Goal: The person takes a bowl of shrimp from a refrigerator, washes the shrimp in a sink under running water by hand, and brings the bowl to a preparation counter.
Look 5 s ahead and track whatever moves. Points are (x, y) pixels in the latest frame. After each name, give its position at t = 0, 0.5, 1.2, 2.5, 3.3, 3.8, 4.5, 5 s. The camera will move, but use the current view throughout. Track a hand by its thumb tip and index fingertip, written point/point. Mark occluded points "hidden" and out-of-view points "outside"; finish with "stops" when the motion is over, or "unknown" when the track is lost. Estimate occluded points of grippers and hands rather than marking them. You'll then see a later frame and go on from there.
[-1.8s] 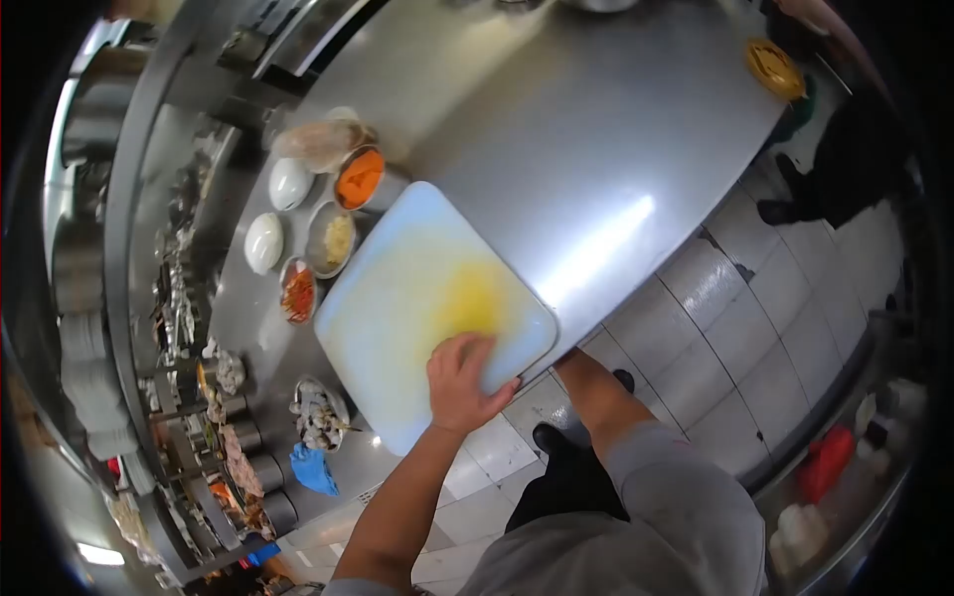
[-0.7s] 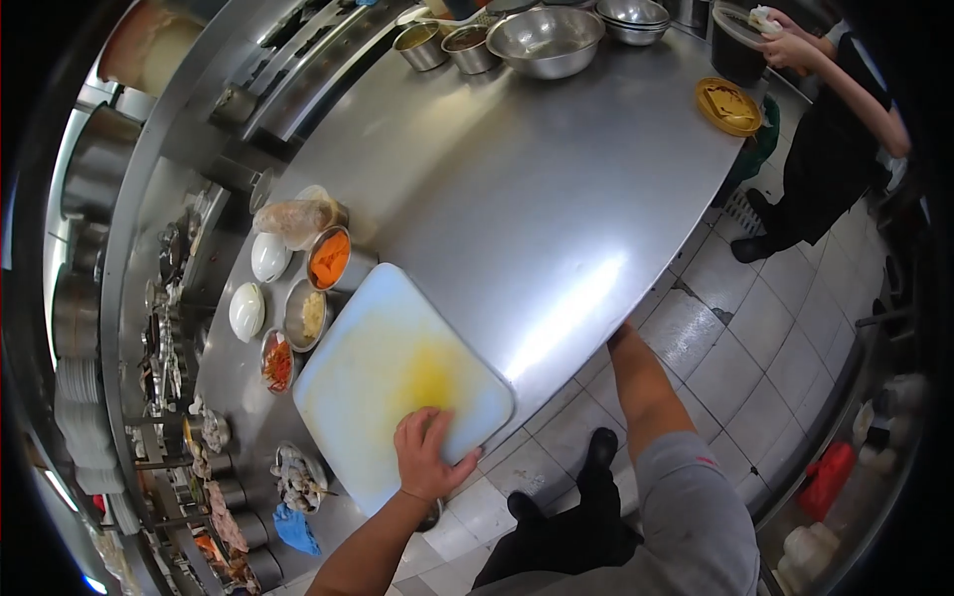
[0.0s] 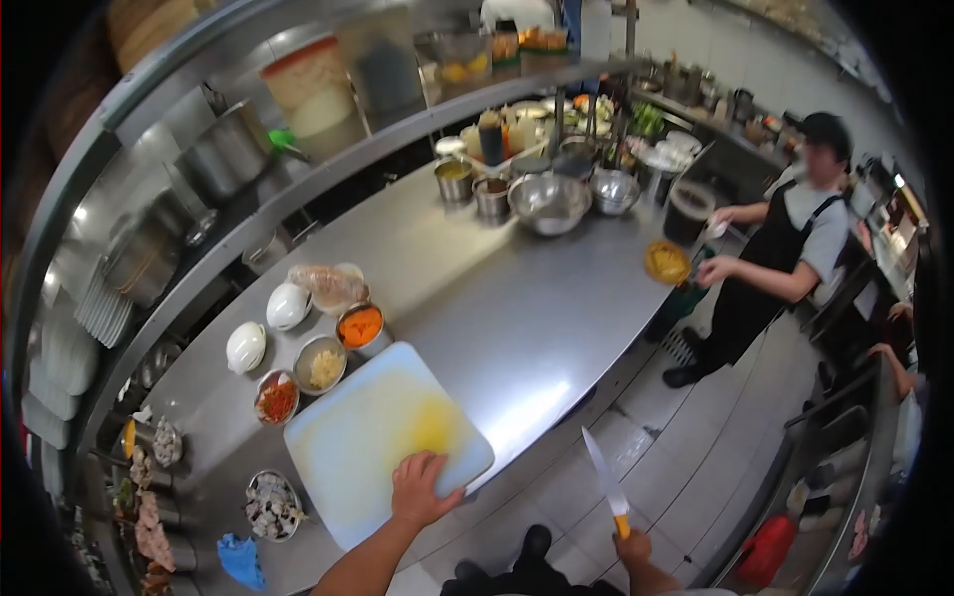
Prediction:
yellow-handled chef's knife: (611, 489) (537, 467) (370, 448) (381, 455) stops
large empty steel mixing bowl: hidden hidden hidden outside outside (523, 30) (478, 341) (474, 356)
left hand: (460, 487)/(445, 456) (412, 496)/(385, 469) (258, 565)/(250, 559) (301, 532)/(276, 525) (453, 551)/(418, 563) (455, 573)/(422, 583) (369, 563)/(339, 558) (281, 522)/(284, 511)
right hand: (615, 530)/(625, 532) (544, 520)/(563, 515) (409, 487)/(416, 470) (535, 292)/(537, 265) outside outside (511, 360)/(510, 343) (505, 399)/(493, 379)

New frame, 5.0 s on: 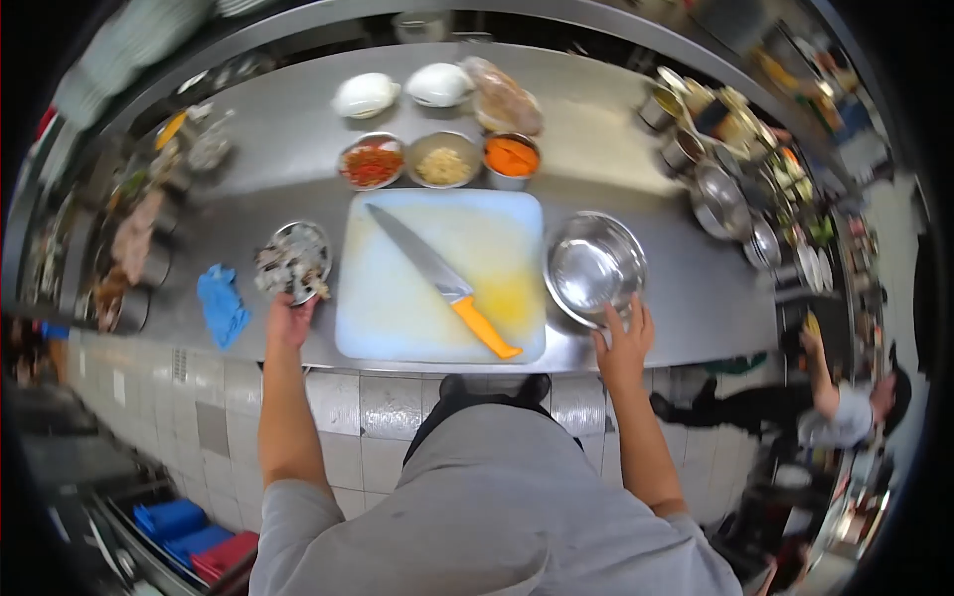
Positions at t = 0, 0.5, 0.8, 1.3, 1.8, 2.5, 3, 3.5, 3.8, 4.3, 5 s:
steel bowl of raw shrimp: (292, 264) (359, 278) (364, 277) (364, 277) (364, 277) hidden hidden hidden hidden hidden hidden
small steel bowl: (762, 243) (762, 243) (762, 243) (762, 243) (762, 243) (774, 248) (833, 319) (856, 337) (859, 310) (854, 260) (840, 182)
left hand: (292, 288)/(300, 277) (341, 308)/(347, 298) (311, 309)/(307, 297) (648, 348)/(648, 334) (784, 354)/(791, 349) (793, 272)/(789, 269) (858, 308)/(854, 307) (872, 334)/(874, 330) (866, 307)/(863, 306) (862, 262)/(861, 264) (843, 185)/(843, 186)
right hand: (600, 329)/(607, 306) (561, 335)/(571, 309) (629, 355)/(644, 333) (665, 488)/(684, 474) (708, 488)/(721, 484) (767, 454)/(767, 456) (814, 416)/(814, 411) (862, 350)/(862, 344) (870, 326)/(875, 321) (865, 322)/(866, 322) (862, 314)/(862, 317)

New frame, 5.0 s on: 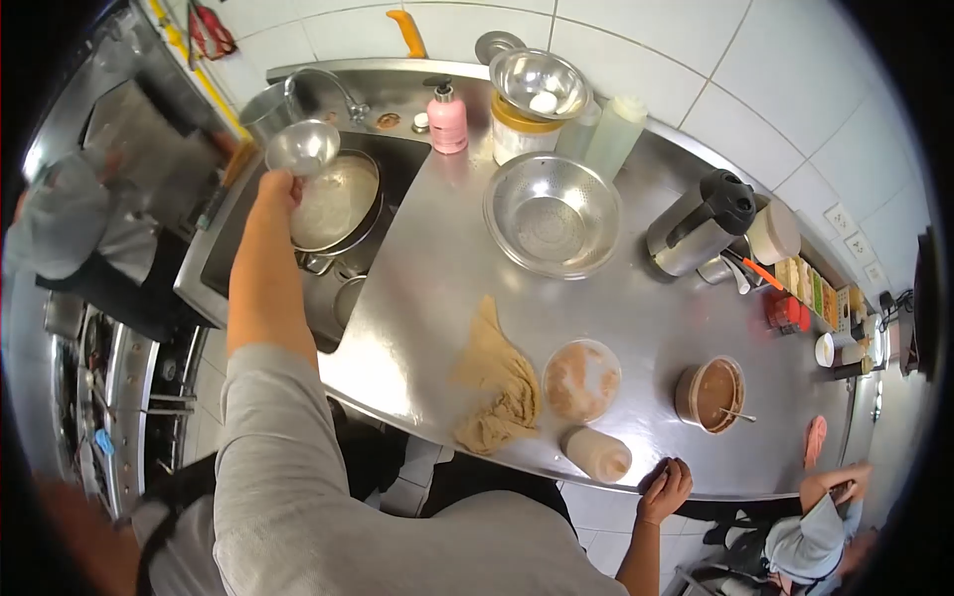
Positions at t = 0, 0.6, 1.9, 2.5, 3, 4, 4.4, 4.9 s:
small steel bowl: (303, 149) (326, 132) (311, 137) (307, 145) (302, 137) (215, 269) outside outside
left hand: (292, 170)/(297, 168) (303, 148)/(304, 150) (295, 150)/(300, 153) (291, 163)/(299, 156) (287, 157)/(294, 151) (197, 322)/(199, 331) outside outside
right hand: (665, 470)/(672, 459) (663, 465)/(678, 454) (661, 466)/(678, 455) (661, 466)/(679, 455) (662, 468)/(679, 456) (625, 484)/(627, 480) (615, 506)/(616, 501) (609, 496)/(608, 488)

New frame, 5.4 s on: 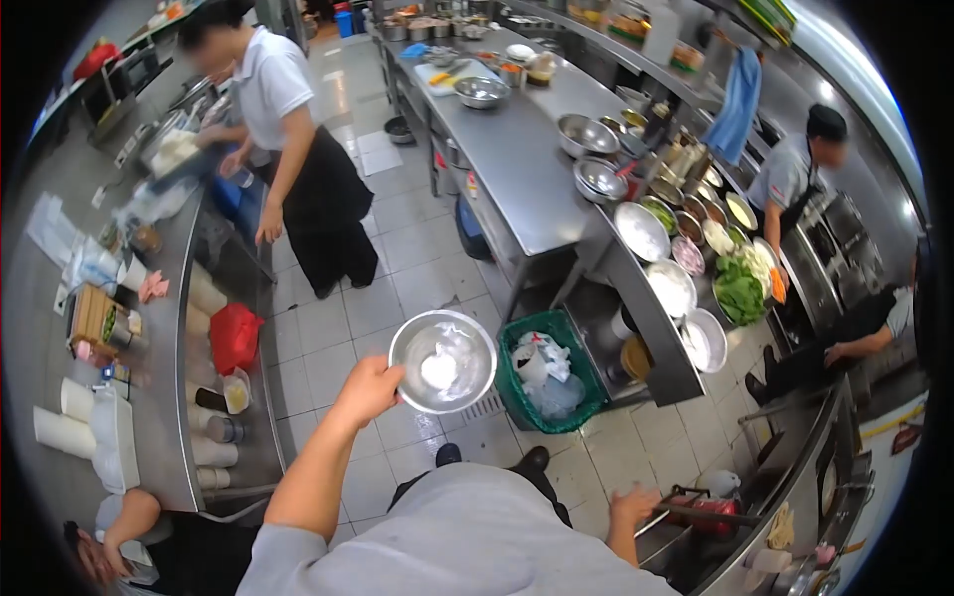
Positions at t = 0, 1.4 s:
small steel bowl: (441, 361) (347, 136)
left hand: (403, 370)/(403, 384) (331, 144)/(333, 147)
right hand: (619, 494)/(639, 484) (426, 188)/(432, 184)

